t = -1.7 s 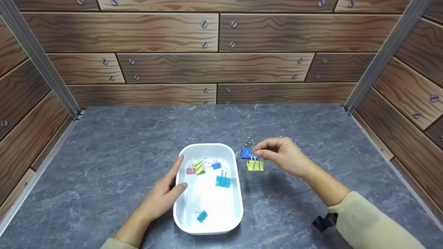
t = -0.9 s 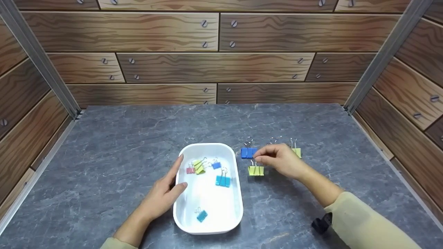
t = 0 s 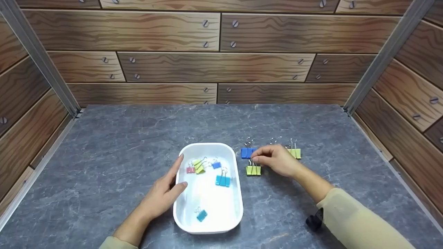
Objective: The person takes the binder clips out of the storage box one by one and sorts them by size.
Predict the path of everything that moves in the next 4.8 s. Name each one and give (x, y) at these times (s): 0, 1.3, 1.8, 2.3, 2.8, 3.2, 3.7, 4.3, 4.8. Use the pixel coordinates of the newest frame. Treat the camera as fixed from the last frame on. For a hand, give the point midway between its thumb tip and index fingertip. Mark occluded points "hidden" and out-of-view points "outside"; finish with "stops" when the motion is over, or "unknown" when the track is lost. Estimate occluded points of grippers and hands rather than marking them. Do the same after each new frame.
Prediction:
right hand: (257, 162) (259, 161) (262, 152) (240, 150) (218, 155) (212, 156) (211, 161) (209, 163) (205, 162)

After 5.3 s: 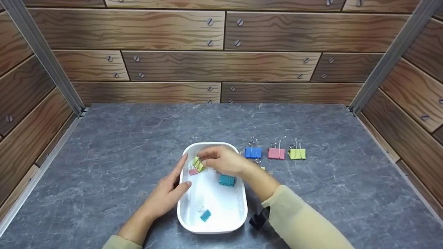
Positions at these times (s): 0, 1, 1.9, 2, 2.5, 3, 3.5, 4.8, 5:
medium yellow binder clip: (199, 165) (202, 162) (245, 157) (251, 157) (274, 163) (283, 169) (283, 171) stops
right hand: (207, 161) (210, 154) (249, 148) (255, 148) (276, 156) (287, 160) (286, 162) (285, 161) (287, 158)

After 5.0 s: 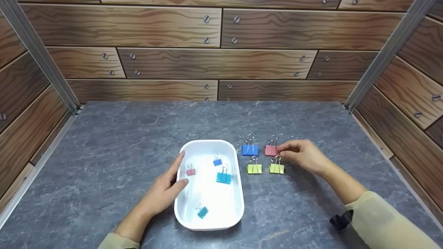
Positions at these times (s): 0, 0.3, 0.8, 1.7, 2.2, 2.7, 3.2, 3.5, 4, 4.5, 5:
medium teal binder clip: (224, 178) (224, 178) (224, 178) (224, 178) (224, 178) (224, 178) (224, 178) (224, 177) (223, 178) (220, 172) (233, 162)
right hand: (283, 155) (281, 149) (251, 150) (229, 158) (227, 167) (226, 170) (227, 171) (229, 171) (226, 171) (224, 166) (237, 154)

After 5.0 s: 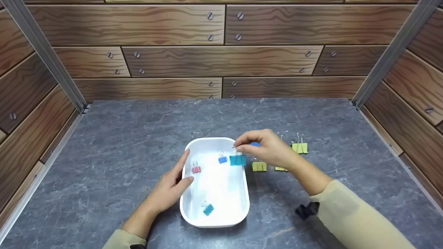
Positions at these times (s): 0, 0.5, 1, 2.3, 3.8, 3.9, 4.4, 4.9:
medium teal binder clip: (238, 160) (276, 155) (304, 158) (306, 166) stops
right hand: (242, 151) (280, 146) (307, 148) (309, 158) (265, 151) (252, 155) (215, 180) (212, 196)

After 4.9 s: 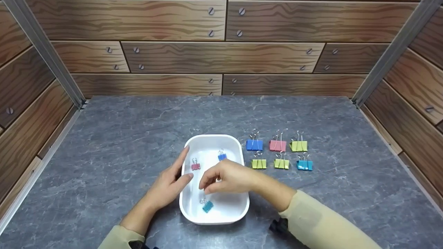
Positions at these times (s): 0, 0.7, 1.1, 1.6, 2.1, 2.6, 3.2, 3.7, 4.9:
small teal binder clip: (208, 206) (208, 206) (207, 207) (203, 201) (201, 194) (203, 176) (254, 158) (260, 176) (263, 183)
right hand: (211, 193) (211, 202) (211, 202) (210, 196) (210, 191) (215, 173) (264, 157) (269, 174) (269, 181)

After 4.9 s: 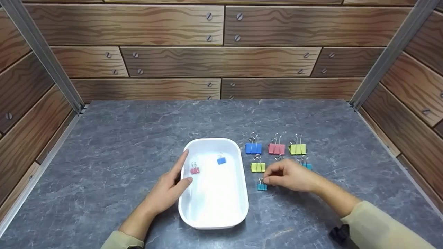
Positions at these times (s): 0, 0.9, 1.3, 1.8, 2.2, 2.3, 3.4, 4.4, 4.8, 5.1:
right hand: (269, 185) (270, 174) (245, 164) (211, 161) (203, 163) (203, 163) (200, 168) (202, 175) (202, 167) (201, 160)

